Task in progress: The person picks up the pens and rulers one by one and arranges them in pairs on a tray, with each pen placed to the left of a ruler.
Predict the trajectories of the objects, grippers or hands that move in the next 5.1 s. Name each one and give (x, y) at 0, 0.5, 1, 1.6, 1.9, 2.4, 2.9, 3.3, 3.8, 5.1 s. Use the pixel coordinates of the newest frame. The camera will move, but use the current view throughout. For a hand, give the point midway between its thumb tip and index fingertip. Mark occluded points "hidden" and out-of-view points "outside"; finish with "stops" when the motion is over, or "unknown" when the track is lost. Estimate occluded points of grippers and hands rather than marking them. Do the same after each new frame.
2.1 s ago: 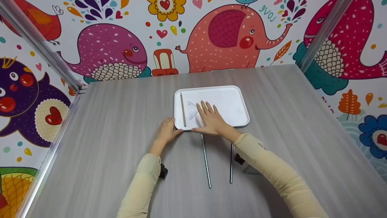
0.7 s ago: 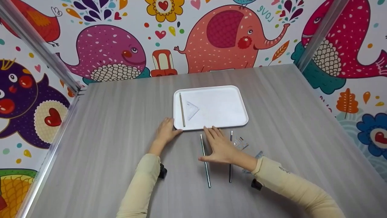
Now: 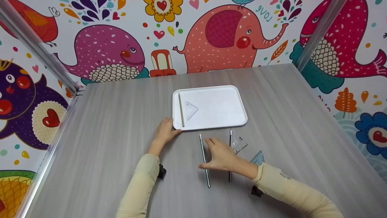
green pencil: (204, 160) (204, 160) (204, 160) (203, 161) (204, 161) (204, 158) (204, 160) (205, 159) (206, 154) (206, 134)
right hand: (202, 155) (203, 164) (204, 170) (204, 176) (205, 175) (209, 172) (208, 173) (209, 172) (210, 166) (210, 146)

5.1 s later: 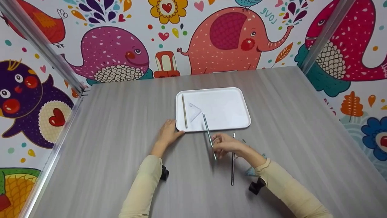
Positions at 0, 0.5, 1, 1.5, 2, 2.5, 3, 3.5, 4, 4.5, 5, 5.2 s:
green pencil: (209, 136) (211, 129) (210, 124) (209, 120) (210, 115) (209, 112) (208, 110) (205, 110) stops
right hand: (212, 148) (213, 140) (211, 136) (211, 131) (211, 127) (209, 122) (208, 120) stops

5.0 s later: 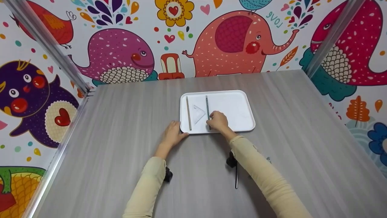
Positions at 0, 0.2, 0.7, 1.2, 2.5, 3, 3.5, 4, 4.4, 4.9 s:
right hand: (210, 122) (210, 120) (213, 115) (217, 119) unknown

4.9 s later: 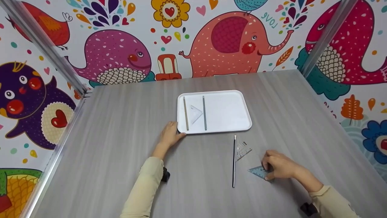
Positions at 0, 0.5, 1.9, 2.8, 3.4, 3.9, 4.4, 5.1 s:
blue triangle ruler: (260, 172) (260, 172) (265, 173) (264, 172) (268, 171) (264, 157) (254, 144) (233, 123)
right hand: (266, 177) (263, 173) (268, 178) (269, 177) (273, 172) (272, 159) (261, 147) (241, 127)

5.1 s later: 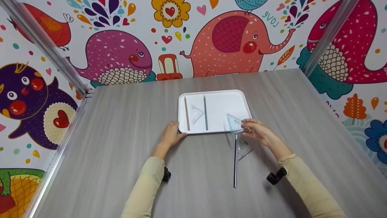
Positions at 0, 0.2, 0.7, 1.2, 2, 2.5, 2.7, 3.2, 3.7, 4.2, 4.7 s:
blue triangle ruler: (234, 123) (231, 121) (227, 116) (221, 114) (218, 113) (215, 114) stops
right hand: (242, 127) (239, 124) (233, 120) (228, 118) (221, 116) (220, 116) (219, 116) (220, 117) (220, 118) (222, 115) (231, 109)

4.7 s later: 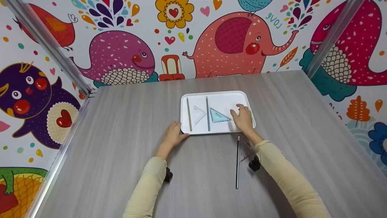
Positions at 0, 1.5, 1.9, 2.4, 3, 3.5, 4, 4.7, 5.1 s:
right hand: (234, 110) (236, 129) (237, 141) (236, 158) (237, 171) (248, 177) (251, 178) (244, 182) (241, 174)

